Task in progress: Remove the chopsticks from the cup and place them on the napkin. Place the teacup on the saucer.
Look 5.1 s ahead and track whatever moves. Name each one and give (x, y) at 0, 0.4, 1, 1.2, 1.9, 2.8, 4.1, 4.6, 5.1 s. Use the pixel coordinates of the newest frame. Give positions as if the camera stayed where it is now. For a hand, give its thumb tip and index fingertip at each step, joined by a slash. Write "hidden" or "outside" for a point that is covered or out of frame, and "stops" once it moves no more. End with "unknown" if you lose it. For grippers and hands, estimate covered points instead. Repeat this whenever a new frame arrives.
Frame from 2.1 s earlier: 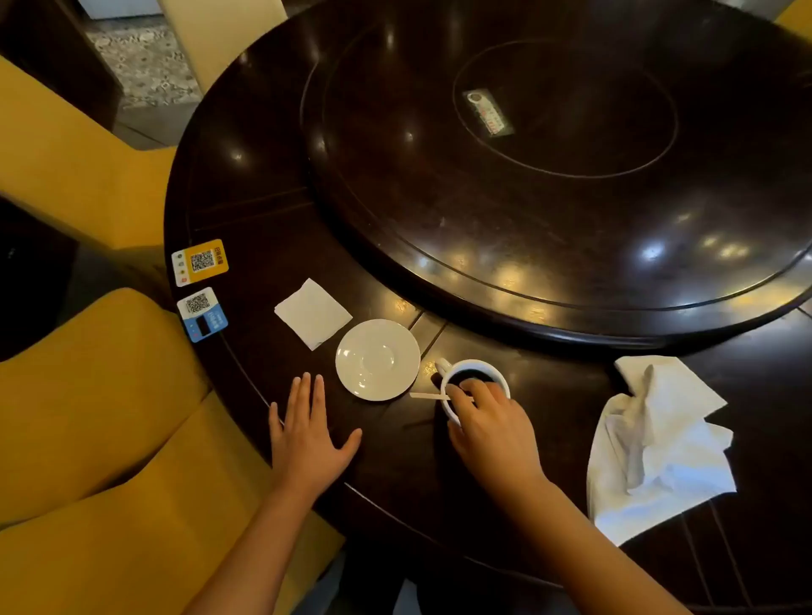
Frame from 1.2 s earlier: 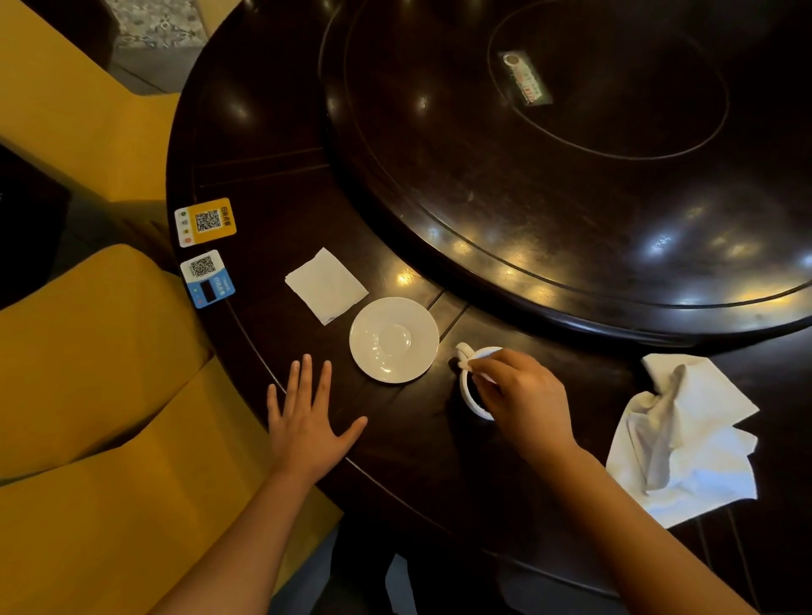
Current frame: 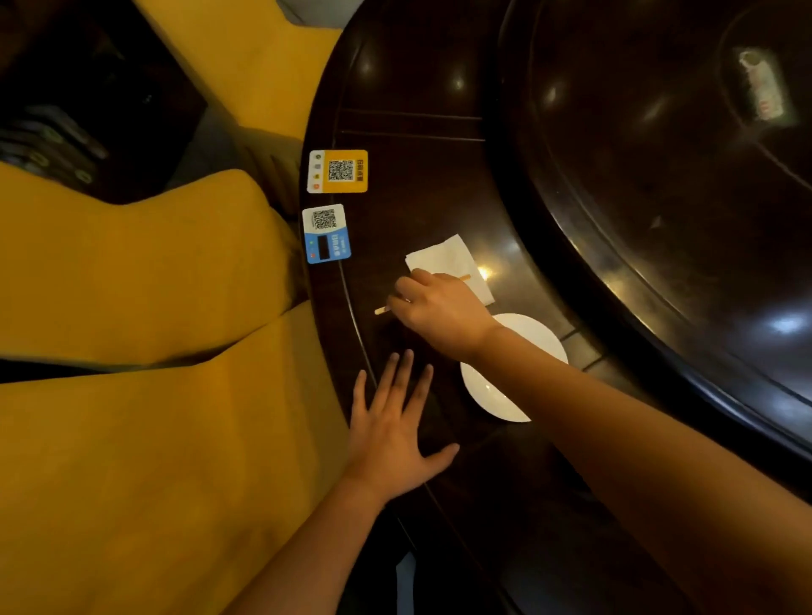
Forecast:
white teacup: (643, 465) (643, 465) (643, 465) (643, 465) (639, 466) (566, 369) (522, 354) (525, 359) (540, 377)
left hand: (456, 438)/(425, 363) (457, 439)/(424, 365) (459, 438)/(426, 366) (459, 439)/(425, 364) (464, 437)/(421, 369) (463, 438)/(420, 370) (462, 439)/(421, 370) (466, 439)/(423, 369) (500, 488)/(500, 449)
right hand: (413, 322)/(404, 307) (389, 302)/(384, 292) (394, 317)/(402, 307) (417, 321)/(427, 308) (600, 495)/(658, 413) (523, 393)/(581, 314) (486, 375)/(541, 303) (493, 383)/(544, 310) (667, 594)/(695, 594)

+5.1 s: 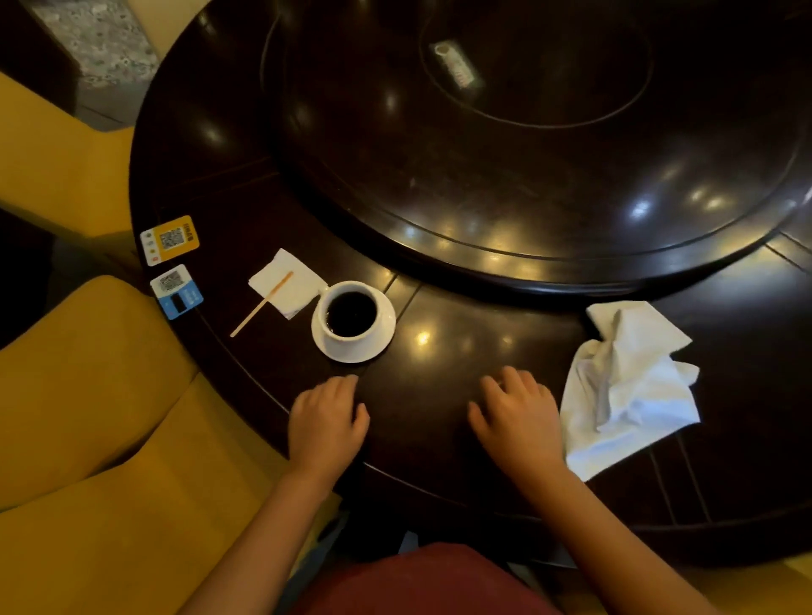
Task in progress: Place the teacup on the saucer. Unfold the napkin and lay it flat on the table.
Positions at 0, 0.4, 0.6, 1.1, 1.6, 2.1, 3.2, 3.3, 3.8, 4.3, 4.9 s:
white cloth napkin: (628, 383) (628, 383) (628, 383) (611, 374) (545, 403) (491, 377) (606, 141) (593, 191) (536, 306) (528, 361) (523, 378)
left hand: (359, 406)/(352, 382) (565, 465)/(546, 420) (574, 484)/(571, 438) (560, 405)/(558, 406) (576, 333)/(571, 336) (464, 255)/(479, 265) (458, 108)/(457, 99) (461, 208)/(453, 206) (439, 401)/(431, 401) (422, 489)/(421, 474) (484, 465)/(484, 418)
right hand: (476, 412)/(489, 402) (601, 494)/(607, 431) (603, 488)/(604, 436) (589, 431)/(586, 416) (587, 351)/(581, 351) (619, 350)/(611, 351) outside (718, 286)/(723, 268) (608, 455)/(606, 438) (619, 523)/(608, 512) (543, 476)/(547, 434)

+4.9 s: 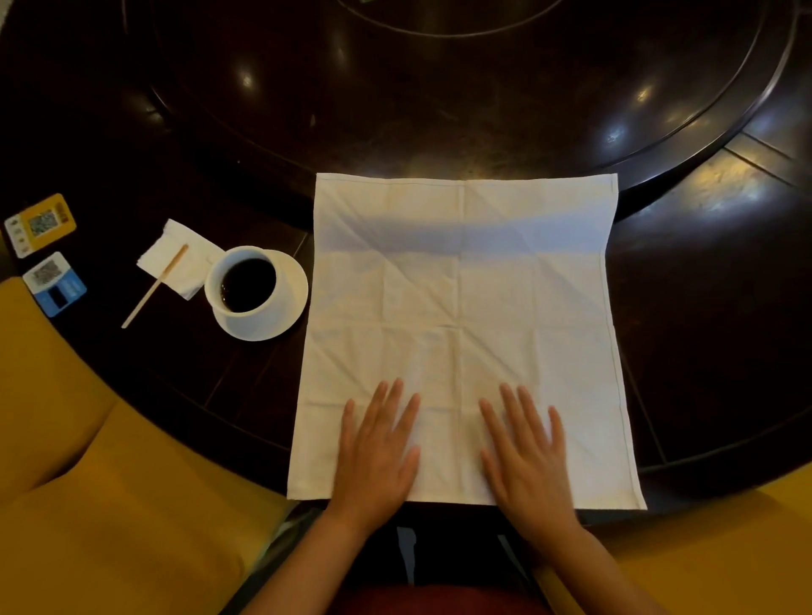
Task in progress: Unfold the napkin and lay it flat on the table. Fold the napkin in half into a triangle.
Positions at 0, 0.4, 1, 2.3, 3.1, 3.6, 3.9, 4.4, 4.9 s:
white cloth napkin: (461, 334) (461, 333) (461, 337) (455, 356) (450, 334) (417, 295) (407, 291) (415, 292) (426, 300)
left hand: (416, 435)/(413, 384) (363, 404)/(341, 357) (414, 314)/(402, 272) (498, 435)/(494, 380) (452, 359)/(460, 364) (324, 258)/(318, 249) (368, 265)/(338, 237) (399, 288)/(376, 260) (408, 296)/(383, 262)
right hand: (481, 440)/(485, 393) (567, 404)/(596, 365) (508, 302)/(517, 262) (640, 556)/(580, 484) (502, 317)/(495, 305) (389, 197)/(387, 195) (375, 182)/(374, 184) (461, 261)/(465, 252) (550, 248)/(550, 256)

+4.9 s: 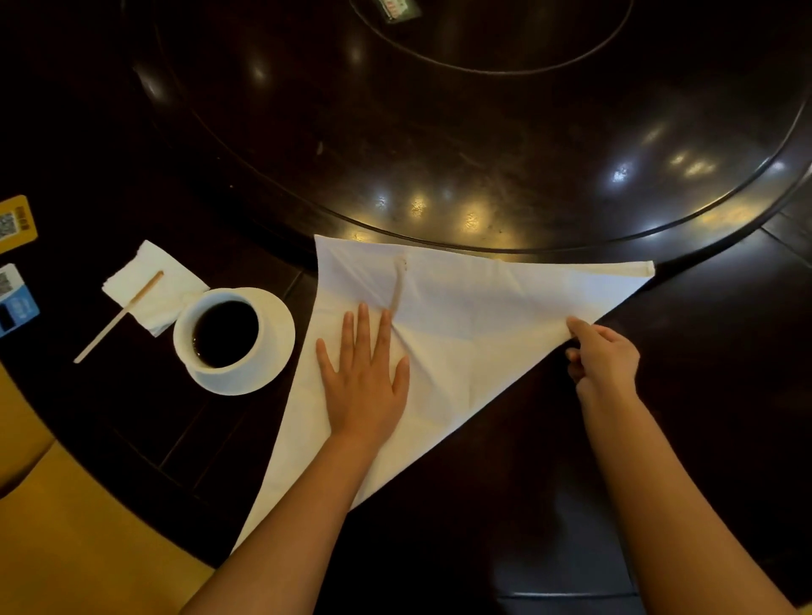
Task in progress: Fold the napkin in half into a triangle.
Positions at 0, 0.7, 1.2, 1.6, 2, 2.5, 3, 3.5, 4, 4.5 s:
white cloth napkin: (425, 361) (464, 441) (464, 456) (464, 456) (464, 456) (464, 456) (464, 456) (464, 456) (464, 456) (455, 479)
left hand: (405, 356)/(381, 313) (464, 462)/(473, 392) (459, 448)/(451, 396) (466, 463)/(451, 398) (509, 480)/(499, 414) (359, 486)/(348, 427) (375, 466)/(340, 410) (457, 489)/(441, 425) (462, 507)/(442, 436) (467, 505)/(440, 439)
right hand: (567, 319)/(567, 328) (645, 516)/(645, 549) (471, 460)/(485, 410) (630, 481)/(642, 430) (537, 468)/(550, 417) (479, 475)/(490, 417) (463, 447)/(472, 393) (436, 370)/(445, 320) (550, 487)/(560, 433) (675, 575)/(700, 553)

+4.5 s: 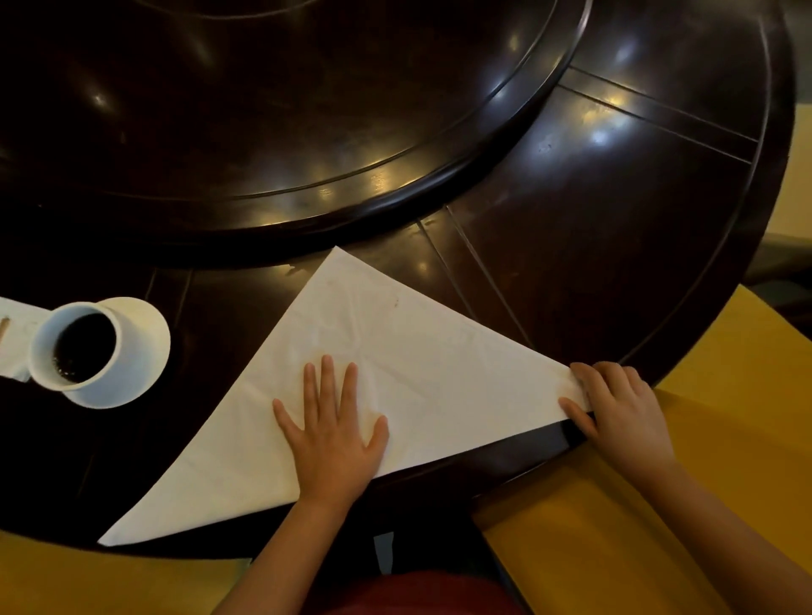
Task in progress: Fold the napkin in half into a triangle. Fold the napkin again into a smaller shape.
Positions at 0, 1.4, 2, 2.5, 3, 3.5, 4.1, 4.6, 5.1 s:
white cloth napkin: (362, 393) (334, 384) (327, 386) (329, 388) (320, 394) (320, 394) (320, 394) (306, 395) (284, 396)
left hand: (381, 411)/(347, 369) (385, 398)/(358, 348) (400, 408)/(384, 364) (411, 450)/(385, 390) (401, 441)/(380, 392) (401, 445)/(380, 391) (182, 500)/(156, 482) (133, 538)/(123, 529) (166, 468)/(168, 447)
right hand: (562, 394)/(581, 371) (370, 274)/(379, 286) (350, 278)/(349, 255) (333, 285)/(331, 243) (397, 404)/(385, 353) (408, 344)/(418, 286) (283, 456)/(269, 402) (280, 458)/(269, 401) (164, 491)/(179, 456)

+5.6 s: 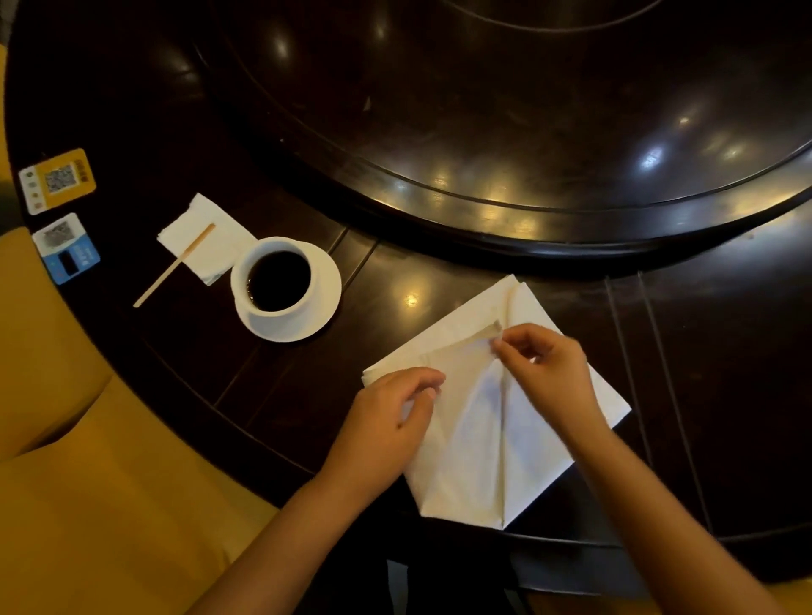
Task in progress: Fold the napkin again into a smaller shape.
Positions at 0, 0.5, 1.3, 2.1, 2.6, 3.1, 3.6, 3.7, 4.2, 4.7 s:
white cloth napkin: (495, 406) (499, 397) (498, 396) (495, 400) (487, 439) (487, 436) (491, 439) (493, 444) (572, 286) (528, 408)
left hand: (434, 384)/(447, 371) (468, 397)/(466, 353) (489, 488)/(527, 443) (447, 368)/(417, 320) (421, 408)/(399, 360) (436, 365)/(430, 342) (441, 369)/(438, 360) (444, 367)/(438, 364) (489, 254)/(494, 249) (444, 377)/(440, 325)
right hand: (494, 337)/(493, 338) (507, 286)/(517, 272) (493, 321)/(490, 277) (493, 322)/(492, 276) (493, 355)/(501, 306) (534, 387)/(552, 360) (540, 387)/(548, 374) (544, 391)/(548, 377) (700, 307)/(695, 296) (623, 437)/(611, 398)

